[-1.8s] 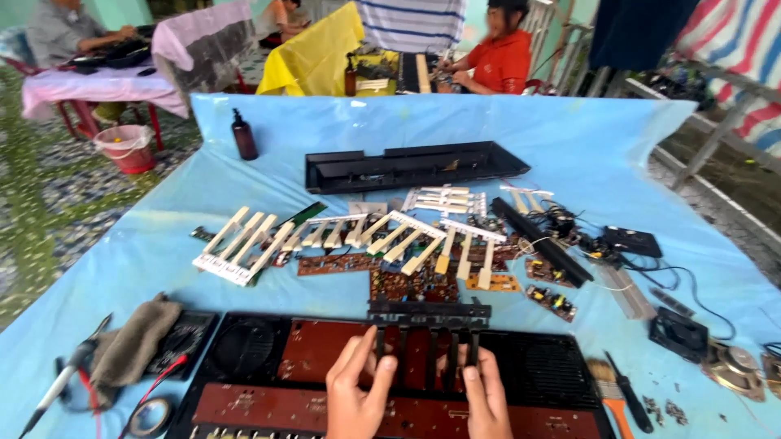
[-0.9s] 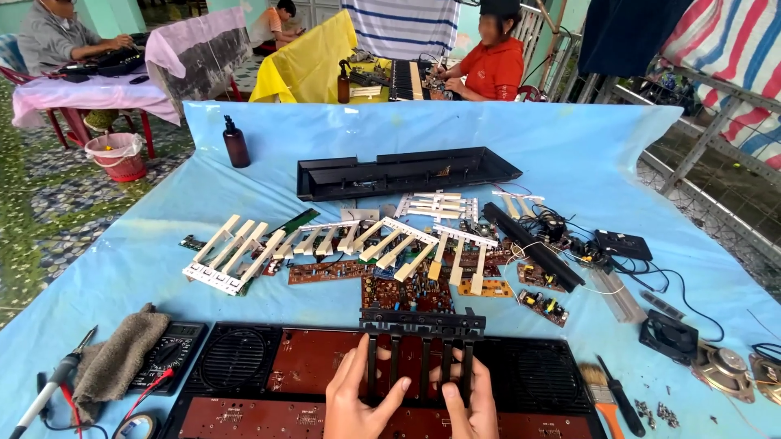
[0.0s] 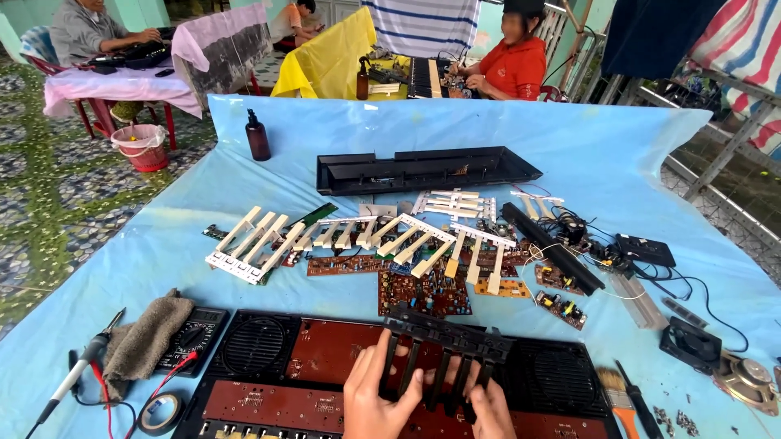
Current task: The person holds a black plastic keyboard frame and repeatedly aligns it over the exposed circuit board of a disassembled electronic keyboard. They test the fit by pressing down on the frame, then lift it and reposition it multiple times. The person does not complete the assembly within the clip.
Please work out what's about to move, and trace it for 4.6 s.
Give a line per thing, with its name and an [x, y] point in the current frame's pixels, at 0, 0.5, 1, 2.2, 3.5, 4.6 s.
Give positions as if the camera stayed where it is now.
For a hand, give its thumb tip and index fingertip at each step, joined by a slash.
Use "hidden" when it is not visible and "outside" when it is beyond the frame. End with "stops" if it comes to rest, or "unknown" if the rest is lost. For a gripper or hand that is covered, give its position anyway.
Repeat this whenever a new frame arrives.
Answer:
black plastic keyboard key frame: [439, 359] [456, 367] [470, 380] [468, 383] [442, 375] [460, 363]
left hand: [416, 367]/[387, 324] [431, 379]/[404, 334] [444, 388]/[418, 336] [440, 388]/[417, 338] [418, 370]/[414, 333] [423, 377]/[412, 344]
right hand: [473, 372]/[447, 354] [510, 374]/[442, 373] [544, 381]/[452, 386] [539, 386]/[449, 353] [509, 368]/[494, 347] [514, 368]/[496, 381]

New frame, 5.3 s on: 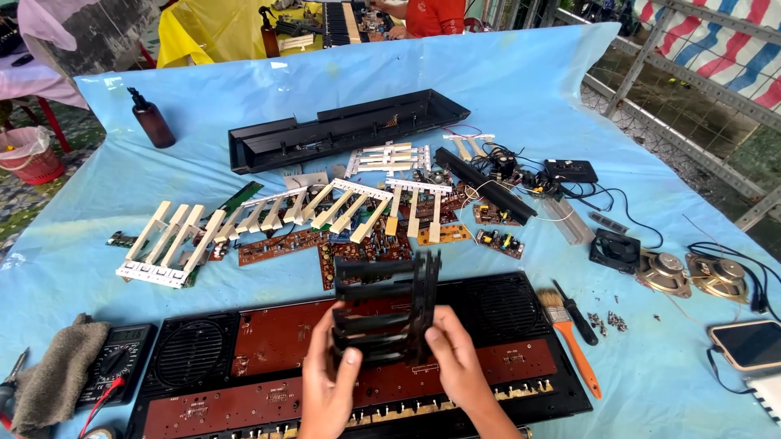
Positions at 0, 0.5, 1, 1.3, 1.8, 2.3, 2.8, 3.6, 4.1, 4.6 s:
black plastic keyboard key frame: [390, 310] [408, 332] [414, 330] [415, 329] [420, 326] [430, 325] [427, 318] [422, 314] [426, 323] [431, 316]
left hand: [351, 345]/[342, 304] [366, 351]/[355, 319] [382, 354]/[372, 326] [380, 354]/[371, 323] [376, 345]/[371, 318] [383, 350]/[376, 313] [391, 356]/[379, 308] [383, 351]/[381, 307] [400, 388]/[381, 317] [405, 383]/[385, 314]
right hand: [430, 326]/[413, 321] [457, 331]/[424, 322] [461, 322]/[454, 354] [463, 324]/[448, 347] [465, 318]/[456, 342] [474, 316]/[472, 300] [468, 311]/[462, 314] [465, 309]/[448, 318] [456, 303]/[446, 314] [461, 302]/[448, 308]

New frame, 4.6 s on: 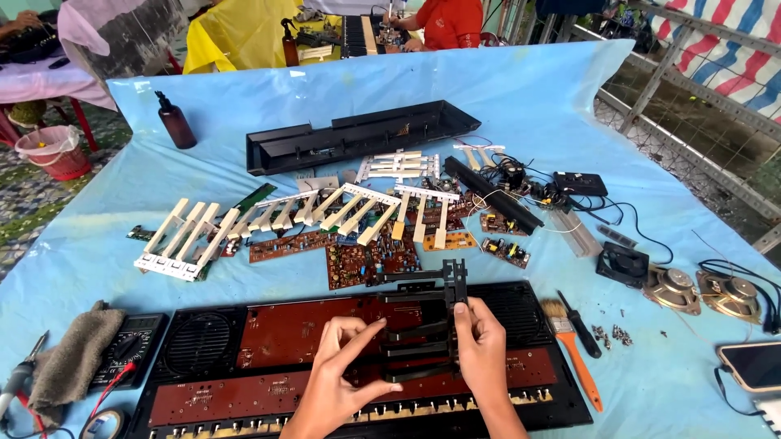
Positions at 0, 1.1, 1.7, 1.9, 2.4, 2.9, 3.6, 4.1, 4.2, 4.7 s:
black plastic keyboard key frame: [430, 320] [398, 356] [396, 320] [390, 328] [382, 328] [379, 329] [378, 331] [378, 329] [379, 329] [376, 322]
left hand: [400, 383]/[384, 315] [353, 337]/[364, 322] [353, 335]/[355, 315] [347, 333]/[336, 303] [355, 339]/[322, 310] [371, 343]/[342, 314] [366, 336]/[336, 306] [348, 337]/[346, 317] [353, 339]/[345, 316] [352, 337]/[338, 314]
right hand: [460, 307]/[447, 313] [455, 313]/[426, 323] [422, 332]/[416, 307] [425, 331]/[438, 317] [408, 339]/[433, 297] [403, 339]/[421, 310] [401, 336]/[413, 306] [404, 337]/[407, 314] [405, 336]/[410, 309] [401, 340]/[403, 321]

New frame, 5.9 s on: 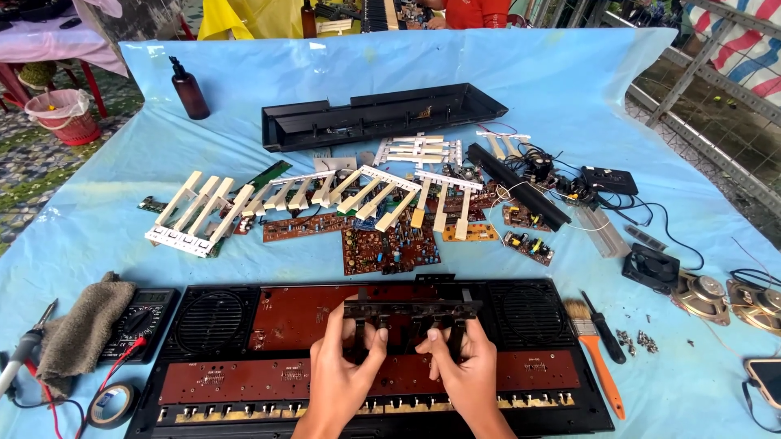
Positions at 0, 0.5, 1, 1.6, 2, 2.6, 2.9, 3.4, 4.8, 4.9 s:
black plastic keyboard key frame: [410, 322] [413, 321] [408, 317] [401, 315] [397, 317] [408, 319] [411, 322] [410, 346] [410, 323] [411, 321]
left hand: [383, 332]/[366, 308] [381, 332]/[378, 330] [378, 329]/[371, 324] [391, 338]/[358, 314] [401, 345]/[352, 303] [378, 331]/[362, 327] [381, 335]/[374, 324] [362, 340]/[380, 376] [385, 337]/[379, 339] [387, 338]/[383, 334]
right hand: [434, 332]/[435, 316] [439, 332]/[441, 309] [435, 331]/[429, 323] [432, 336]/[423, 321] [448, 338]/[421, 324] [464, 338]/[461, 314] [464, 334]/[474, 319] [459, 335]/[433, 364] [438, 334]/[447, 309] [439, 336]/[444, 309]

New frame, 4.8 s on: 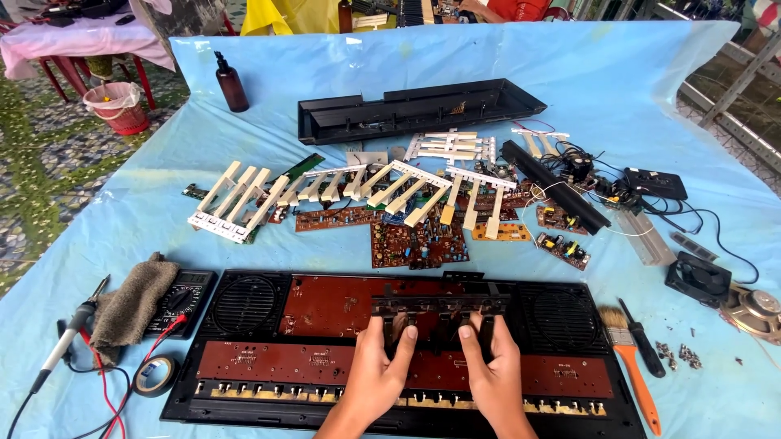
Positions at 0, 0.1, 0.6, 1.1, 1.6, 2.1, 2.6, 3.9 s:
left hand: [412, 330]/[406, 332] [415, 331]/[410, 327] [416, 333]/[410, 318] [420, 333]/[423, 328] [425, 336]/[424, 331] [414, 334]/[408, 341] [419, 338]/[399, 355] [412, 327]/[408, 311]
right hand: [465, 331]/[476, 307] [467, 333]/[473, 307] [468, 330]/[460, 311] [469, 332]/[460, 311] [476, 332]/[468, 306] [470, 331]/[468, 309] [475, 332]/[473, 305] [465, 330]/[466, 316]

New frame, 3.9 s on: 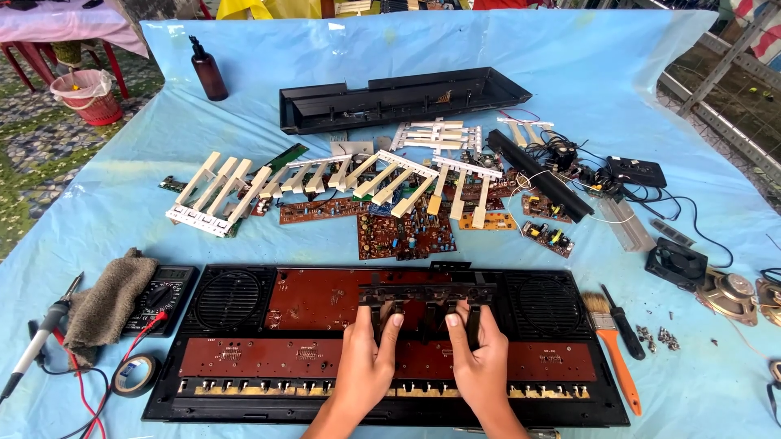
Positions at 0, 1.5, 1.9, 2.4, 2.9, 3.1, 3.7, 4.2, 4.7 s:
black plastic keyboard key frame: [425, 306] [424, 306] [429, 309] [431, 314] [430, 317] [430, 319] [429, 319] [449, 314] [468, 308]
left hand: [399, 318]/[395, 302] [399, 319]/[391, 319] [406, 321]/[400, 310] [407, 326]/[383, 343] [402, 320]/[394, 312] [400, 319]/[403, 331] [398, 323]/[391, 338] [402, 328]/[401, 294] [423, 348]/[405, 353]
right hand: [452, 319]/[453, 305] [453, 320]/[454, 305] [456, 321]/[453, 310] [460, 326]/[459, 298] [467, 319]/[458, 305] [461, 317]/[455, 325] [453, 325]/[453, 313] [479, 320]/[469, 308] [501, 314]/[490, 313]

